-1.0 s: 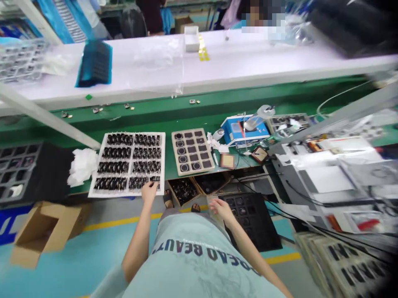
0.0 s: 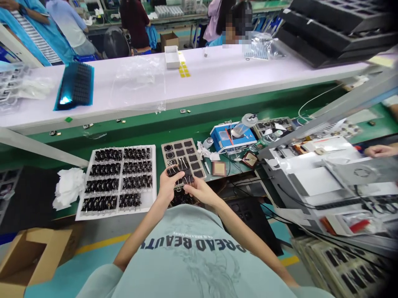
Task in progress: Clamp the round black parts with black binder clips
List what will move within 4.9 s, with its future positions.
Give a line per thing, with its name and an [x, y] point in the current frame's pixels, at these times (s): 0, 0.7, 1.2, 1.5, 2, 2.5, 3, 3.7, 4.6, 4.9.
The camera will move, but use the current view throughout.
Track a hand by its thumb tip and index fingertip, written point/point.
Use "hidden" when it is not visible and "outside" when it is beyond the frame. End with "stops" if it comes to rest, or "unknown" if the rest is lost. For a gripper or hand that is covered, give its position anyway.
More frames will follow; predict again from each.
round black part: [185, 175] [180, 177] [181, 191] [190, 201] [188, 206] [190, 197] [229, 187] [200, 169] [186, 170] [187, 172]
round black part: [174, 172] [174, 179] [175, 191] [180, 197] [182, 206] [183, 195] [215, 187] [195, 190] [172, 186] [175, 182]
left hand: [184, 173]/[177, 167] [180, 177]/[177, 178] [185, 195]/[178, 186] [190, 203]/[184, 189] [193, 217]/[189, 195] [183, 195]/[181, 190] [216, 183]/[219, 183] [197, 184]/[199, 185] [176, 188]/[172, 183] [179, 185]/[174, 178]
right hand: [182, 185]/[185, 183] [180, 198]/[186, 209] [189, 180]/[185, 183] [195, 182]/[191, 184] [185, 197]/[186, 199] [187, 203]/[188, 185] [230, 189]/[235, 181] [201, 169]/[198, 167] [187, 173]/[184, 170] [178, 181]/[177, 182]

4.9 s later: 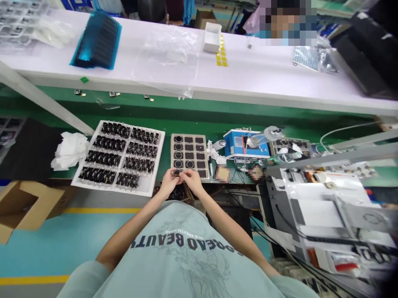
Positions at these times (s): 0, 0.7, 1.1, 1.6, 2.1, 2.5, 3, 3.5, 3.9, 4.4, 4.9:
round black part: [177, 173] [189, 159] [191, 160] [189, 156] stops
round black part: hidden hidden [133, 183] [134, 182] [180, 172] [180, 178] [180, 177] [172, 183] [185, 193] [188, 200] [196, 196]
round black part: hidden hidden hidden [129, 183] [164, 177] [169, 177] [169, 177] [161, 182] [176, 188] [182, 195] [190, 193]
left hand: [181, 178]/[177, 169] [144, 199]/[136, 193] [134, 187]/[133, 184] [139, 181]/[139, 184] [169, 179]/[166, 173] [178, 177]/[171, 172] [180, 179]/[175, 175] [169, 186]/[163, 178] [182, 194]/[180, 181] [186, 207]/[188, 190] [195, 196]/[194, 193]
right hand: [181, 173]/[179, 174] [190, 162]/[189, 160] [191, 161]/[190, 159] [175, 182]/[175, 183] [178, 174]/[178, 178] [176, 189]/[179, 188] [168, 198]/[173, 205] [181, 183]/[180, 180] [196, 175]/[191, 179] [189, 185]/[188, 188] [192, 203]/[195, 188]

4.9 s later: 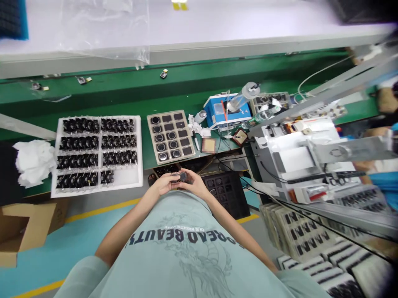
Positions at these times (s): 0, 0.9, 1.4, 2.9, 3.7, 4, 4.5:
round black part: [184, 176] [209, 160] [171, 128] [166, 135] [168, 130] stops
round black part: [177, 176] [189, 168] [150, 181] [142, 175] [169, 124] [166, 126] [165, 120]
round black part: [110, 176] [110, 176] [110, 176] [110, 176] [110, 181] [110, 180] [126, 167]
round black part: [104, 177] [104, 177] [104, 177] [104, 177] [103, 182] [104, 181] [119, 169]
left hand: [182, 177]/[181, 174] [189, 161]/[192, 164] [156, 179]/[154, 175] [145, 172]/[144, 171] [110, 186]/[104, 183] [110, 182]/[109, 183] [119, 165]/[122, 169]
right hand: [180, 185]/[181, 170] [211, 157]/[209, 156] [170, 127]/[168, 126] [166, 134]/[166, 134] [168, 123]/[168, 124] [168, 128]/[166, 129] [149, 148]/[147, 152]

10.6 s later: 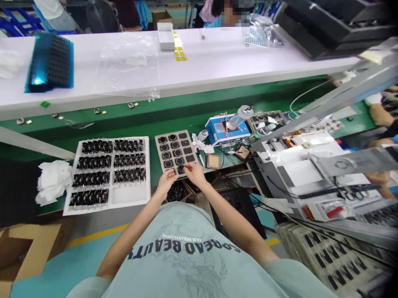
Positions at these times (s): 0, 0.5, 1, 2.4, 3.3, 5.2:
round black part: [185, 167] [192, 159] [189, 161] [190, 158] stops
round black part: hidden hidden hidden [165, 168] [170, 166] [177, 197]
round black part: hidden hidden hidden [147, 173] [159, 170] [169, 195]
left hand: [177, 176]/[175, 171] [155, 202]/[153, 201] [147, 200]/[145, 199] [153, 174]/[151, 170] [169, 168]/[166, 166] [176, 196]/[172, 189]
right hand: [184, 168]/[182, 167] [194, 160]/[193, 161] [193, 163]/[191, 163] [166, 164]/[165, 172] [174, 190]/[173, 182] [181, 180]/[181, 183]

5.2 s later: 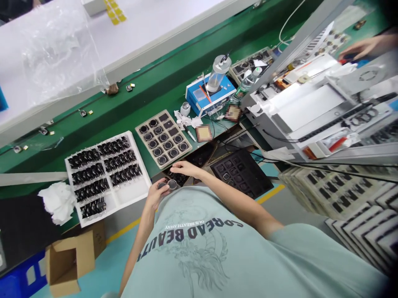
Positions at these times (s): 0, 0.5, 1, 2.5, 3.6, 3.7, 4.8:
round black part: [172, 185] [196, 163] [222, 153] [171, 156] [172, 136] [172, 137] [169, 137]
round black part: [164, 185] [190, 163] [200, 155] [169, 163] [166, 175] [164, 177] [166, 160]
left hand: [171, 184]/[166, 178] [191, 158]/[194, 159] [199, 151]/[201, 151] [173, 156]/[174, 159] [166, 168]/[165, 168] [164, 170]/[164, 170] [169, 170]/[164, 164]
right hand: [170, 168]/[172, 170] [199, 162]/[202, 158] [215, 156]/[216, 149] [174, 158]/[173, 152] [175, 134]/[172, 134] [175, 135]/[172, 135] [168, 157]/[168, 157]

